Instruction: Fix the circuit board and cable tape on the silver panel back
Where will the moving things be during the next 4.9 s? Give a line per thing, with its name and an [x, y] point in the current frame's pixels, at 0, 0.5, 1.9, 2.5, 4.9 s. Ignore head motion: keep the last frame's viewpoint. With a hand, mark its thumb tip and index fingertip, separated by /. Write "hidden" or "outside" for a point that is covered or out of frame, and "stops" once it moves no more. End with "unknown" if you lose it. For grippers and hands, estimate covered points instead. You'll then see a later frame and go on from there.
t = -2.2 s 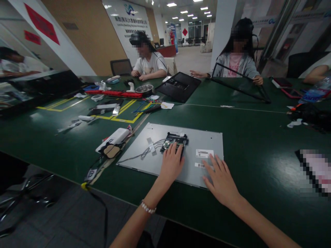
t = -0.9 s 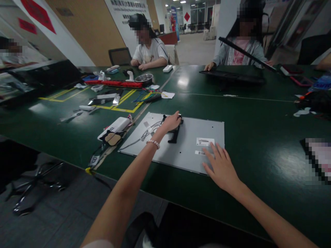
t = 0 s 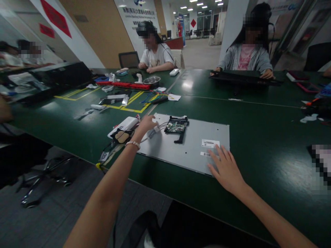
silver panel with circuit board: [182, 143] [182, 143] [182, 143] [182, 141] [234, 166]
long white tape strip: [156, 126] [157, 124] [173, 110] [176, 112] [176, 112]
left hand: [155, 124]/[156, 119] [152, 120]/[153, 120] [181, 116]/[185, 109] [185, 131]/[184, 122] [187, 141]/[183, 129]
right hand: [209, 165]/[209, 151] [209, 165]/[208, 151] [209, 164]/[208, 150] [209, 164]/[209, 150] [295, 172]/[303, 158]

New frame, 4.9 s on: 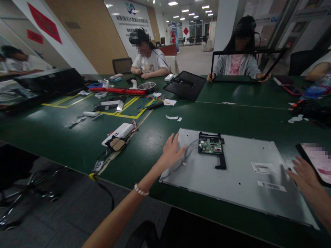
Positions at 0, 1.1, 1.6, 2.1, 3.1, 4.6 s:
silver panel with circuit board: [232, 169] [230, 168] [229, 168] [233, 168] [231, 168] [208, 158]
left hand: [185, 146]/[180, 134] [213, 164]/[210, 138] [175, 143]/[173, 136] [183, 148]/[181, 139] [219, 171]/[212, 147] [316, 241]/[298, 197]
right hand: [288, 171]/[295, 157] [269, 178]/[269, 162] [299, 179]/[296, 169] unknown

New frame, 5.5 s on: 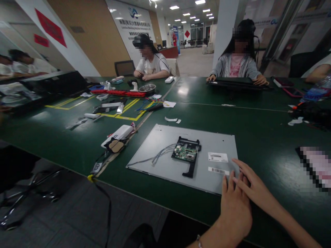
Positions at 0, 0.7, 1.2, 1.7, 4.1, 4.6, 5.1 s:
silver panel with circuit board: [186, 156] [176, 152] [174, 150] [174, 153] hidden [192, 156] [204, 162]
left hand: [254, 200]/[252, 178] [228, 191]/[227, 172] [220, 188]/[224, 172] [148, 134]/[151, 132] unknown
right hand: [235, 177]/[233, 161] [222, 174]/[217, 158] [228, 165]/[224, 153] [238, 158]/[228, 150] [250, 155]/[240, 148] [262, 156]/[252, 148] [278, 164]/[269, 156]

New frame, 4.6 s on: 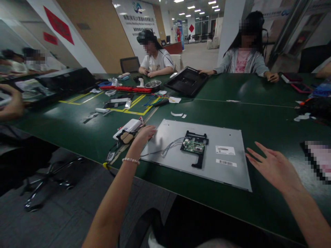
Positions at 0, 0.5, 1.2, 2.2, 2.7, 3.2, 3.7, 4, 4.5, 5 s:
silver panel with circuit board: [197, 150] [208, 156] [230, 166] [233, 163] stops
long white tape strip: [177, 114] [177, 114] [177, 114] [175, 111] [175, 113] [190, 117] [197, 126] [199, 128] stops
short white tape piece: [184, 116] [184, 116] [184, 116] [184, 114] [188, 120] [193, 127] [199, 135] stops
right hand: [266, 150]/[256, 143] [282, 158]/[273, 150] unknown

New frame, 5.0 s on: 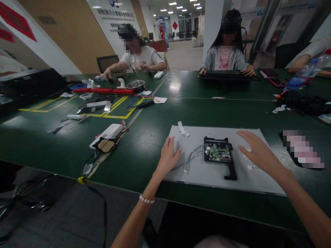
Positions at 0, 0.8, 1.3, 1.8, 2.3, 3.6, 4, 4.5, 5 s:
long white tape strip: [182, 128] [182, 128] [182, 128] [182, 128] [182, 128] [182, 128] [182, 128] [181, 134] [190, 140]
short white tape piece: [186, 134] [200, 133] [209, 133] [217, 135] [216, 135] [210, 135] stops

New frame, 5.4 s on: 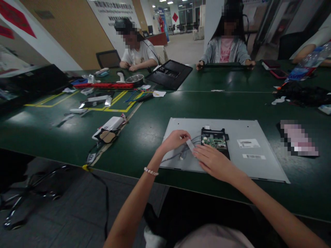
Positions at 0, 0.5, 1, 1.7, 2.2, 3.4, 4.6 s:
silver panel with circuit board: [217, 147] [217, 147] [217, 147] [217, 147] [217, 147] [212, 146] [187, 142]
long white tape strip: [190, 145] [188, 144] [189, 146] [187, 140] [188, 142] [183, 140] [162, 142]
left hand: [187, 139]/[191, 141] [185, 140]/[190, 137] [187, 149]/[193, 147] [189, 149]/[192, 143] [192, 151]/[193, 143] [192, 158]/[198, 152] [215, 175]/[212, 159]
right hand: [200, 162]/[192, 155] [194, 166]/[189, 156] [194, 165]/[191, 154] [194, 169]/[190, 155] [226, 166]/[220, 151] [270, 152]/[265, 144] [223, 174]/[216, 155]

